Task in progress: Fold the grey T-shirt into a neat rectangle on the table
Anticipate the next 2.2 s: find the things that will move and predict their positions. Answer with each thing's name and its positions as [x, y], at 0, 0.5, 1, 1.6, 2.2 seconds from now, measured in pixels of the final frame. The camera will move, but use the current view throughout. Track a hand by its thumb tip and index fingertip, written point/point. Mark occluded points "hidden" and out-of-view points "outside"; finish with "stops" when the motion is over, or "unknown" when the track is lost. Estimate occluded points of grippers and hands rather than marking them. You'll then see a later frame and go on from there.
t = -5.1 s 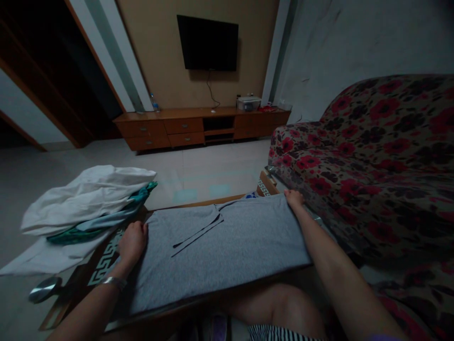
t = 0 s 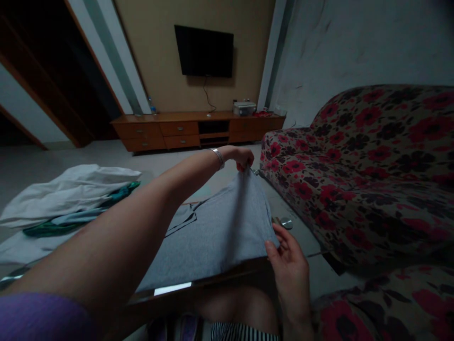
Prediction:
grey T-shirt: [211, 237] [122, 260] [87, 266] [121, 261] [127, 255]
right hand: [268, 241]/[273, 226] [102, 280]/[109, 252] [12, 322]/[2, 304] [33, 325]/[24, 327] [69, 298]/[57, 295]

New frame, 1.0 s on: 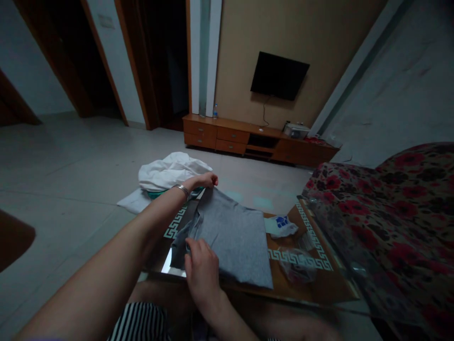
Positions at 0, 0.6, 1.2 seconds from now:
right hand: [191, 258]/[185, 242] [178, 264]/[172, 262] [202, 255]/[195, 249]

